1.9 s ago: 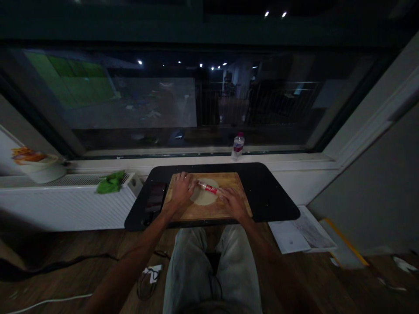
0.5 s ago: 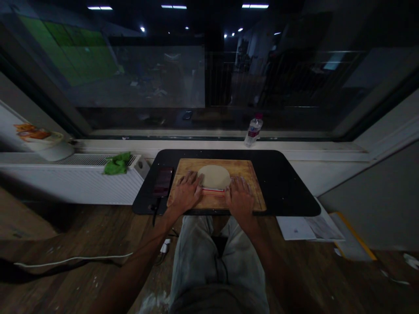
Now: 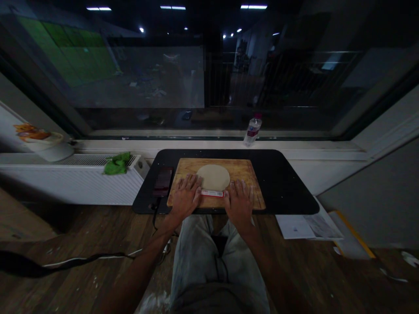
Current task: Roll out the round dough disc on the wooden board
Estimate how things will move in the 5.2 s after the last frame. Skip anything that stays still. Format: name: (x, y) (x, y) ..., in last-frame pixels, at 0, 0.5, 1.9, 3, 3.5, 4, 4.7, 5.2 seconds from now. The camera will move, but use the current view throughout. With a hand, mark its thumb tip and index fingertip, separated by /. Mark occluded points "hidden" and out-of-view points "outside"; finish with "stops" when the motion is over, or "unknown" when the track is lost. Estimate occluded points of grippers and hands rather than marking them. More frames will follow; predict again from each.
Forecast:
wooden rolling pin with red and white label: (212, 193) (214, 182) (213, 187) (212, 184) (213, 178) (211, 173) (211, 173) (212, 178)
left hand: (198, 190)/(202, 178) (202, 167)/(202, 161) (200, 180)/(197, 169) (200, 178)/(200, 173) (202, 166)/(199, 164) (203, 157)/(199, 160) (203, 161)/(200, 160) (202, 170)/(201, 166)
right hand: (227, 192)/(229, 181) (225, 171)/(228, 165) (227, 181)/(229, 174) (225, 178)/(228, 168) (222, 167)/(225, 159) (220, 158)/(223, 156) (221, 163)/(225, 159) (224, 171)/(226, 166)

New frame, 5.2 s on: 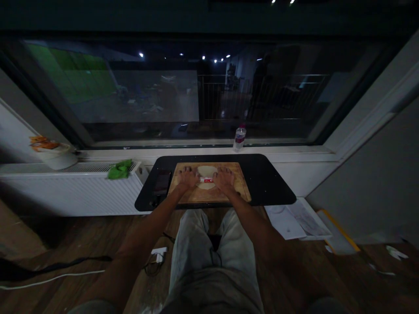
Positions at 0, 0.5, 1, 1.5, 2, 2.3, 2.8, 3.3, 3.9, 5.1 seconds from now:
left hand: (197, 173)/(196, 170) (196, 176)/(195, 175) (197, 173)/(195, 173) (198, 169)/(197, 167) (199, 164)/(197, 160) (197, 160)/(196, 158) (195, 160)/(192, 160) (195, 165)/(191, 166) (194, 174)/(193, 174) (195, 168)/(195, 168)
right hand: (216, 172)/(218, 168) (216, 176)/(220, 170) (216, 173)/(219, 169) (214, 169)/(217, 162) (214, 163)/(217, 157) (215, 160)/(217, 156) (214, 160)/(216, 159) (214, 165)/(217, 162) (215, 174)/(217, 172) (218, 169)/(219, 166)

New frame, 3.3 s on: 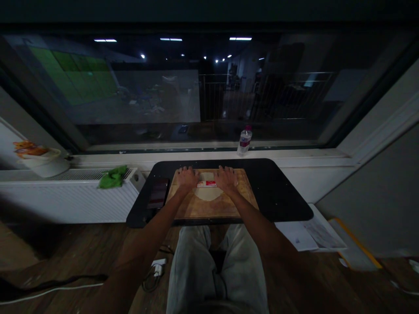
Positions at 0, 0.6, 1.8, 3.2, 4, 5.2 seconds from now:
wooden rolling pin with red and white label: (208, 183) (208, 189) (209, 186) (209, 197) (209, 200) (207, 186)
left hand: (196, 171)/(192, 172) (194, 182)/(193, 181) (196, 175)/(195, 174) (194, 192)/(193, 182) (194, 196)/(193, 187) (193, 168)/(191, 170)
right hand: (217, 172)/(220, 167) (218, 181)/(220, 179) (221, 176)/(222, 172) (223, 191)/(225, 182) (223, 196)/(225, 183) (217, 168)/(219, 167)

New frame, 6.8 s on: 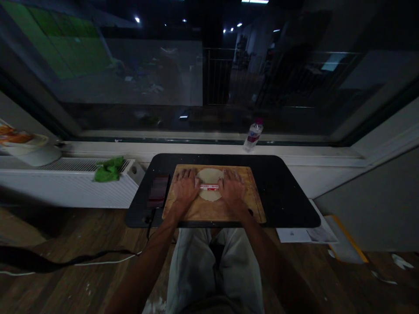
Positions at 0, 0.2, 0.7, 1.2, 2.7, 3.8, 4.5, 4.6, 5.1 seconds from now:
wooden rolling pin with red and white label: (209, 187) (209, 183) (208, 176) (208, 176) (209, 187) (209, 176) (211, 189) stops
left hand: (195, 177)/(194, 169) (195, 171)/(194, 164) (196, 157)/(195, 154) (197, 158)/(195, 157) (197, 183)/(196, 179) (198, 164)/(195, 162) (199, 185)/(197, 176) stops
right hand: (221, 178)/(224, 170) (221, 172)/(224, 165) (220, 157)/(222, 156) (220, 159)/(221, 157) (223, 183)/(226, 176) (219, 164)/(222, 161) (223, 184)/(224, 176) (223, 188)/(225, 180) (223, 188)/(222, 177)

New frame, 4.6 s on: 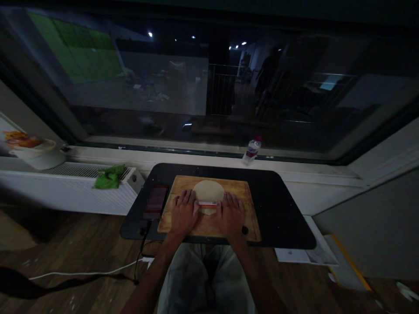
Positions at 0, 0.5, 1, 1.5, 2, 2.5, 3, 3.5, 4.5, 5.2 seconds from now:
wooden rolling pin with red and white label: (208, 205) (208, 205) (210, 193) (216, 203) (220, 205) (218, 192) (216, 194) (216, 193) (217, 193) (221, 189)
round dough disc: (208, 195) (208, 195) (208, 195) (208, 195) (208, 195) (209, 196) (208, 197) (209, 198) (210, 197) (226, 204)
left hand: (195, 201)/(196, 192) (196, 200)/(196, 190) (199, 186)/(196, 181) (216, 216)/(209, 200) (215, 216)/(217, 202) (213, 213)/(204, 195) (210, 210)/(209, 197) (207, 208)/(207, 198) (205, 203)/(202, 193) (221, 200)/(220, 190)
right hand: (220, 202)/(222, 193) (220, 201)/(220, 191) (215, 178)/(216, 172) (221, 185)/(217, 176) (228, 204)/(225, 195) (233, 198)/(232, 193) (232, 200)/(230, 194) (232, 199)/(231, 193) (233, 200)/(231, 193) (235, 198)/(234, 192)

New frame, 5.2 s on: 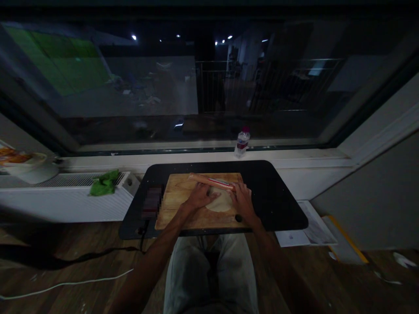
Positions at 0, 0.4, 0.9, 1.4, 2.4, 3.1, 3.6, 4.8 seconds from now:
wooden rolling pin with red and white label: (215, 182) (225, 176) (215, 178) (201, 187) (205, 198) (203, 210) (204, 204) (204, 206)
round dough disc: (220, 196) (219, 196) (205, 196) stops
left hand: (216, 193)/(215, 184) (208, 188)/(210, 182) (190, 183)/(194, 182) (173, 178)/(178, 179) (191, 191)/(190, 178) (189, 207)/(188, 193) (191, 200)/(192, 189) (193, 201)/(193, 189)
right hand: (229, 190)/(228, 184) (232, 188)/(233, 187) (222, 190)/(225, 188) (217, 194)/(217, 190) (219, 193)/(221, 177) (219, 211)/(222, 195) (218, 201)/(218, 190) (215, 200)/(216, 190)

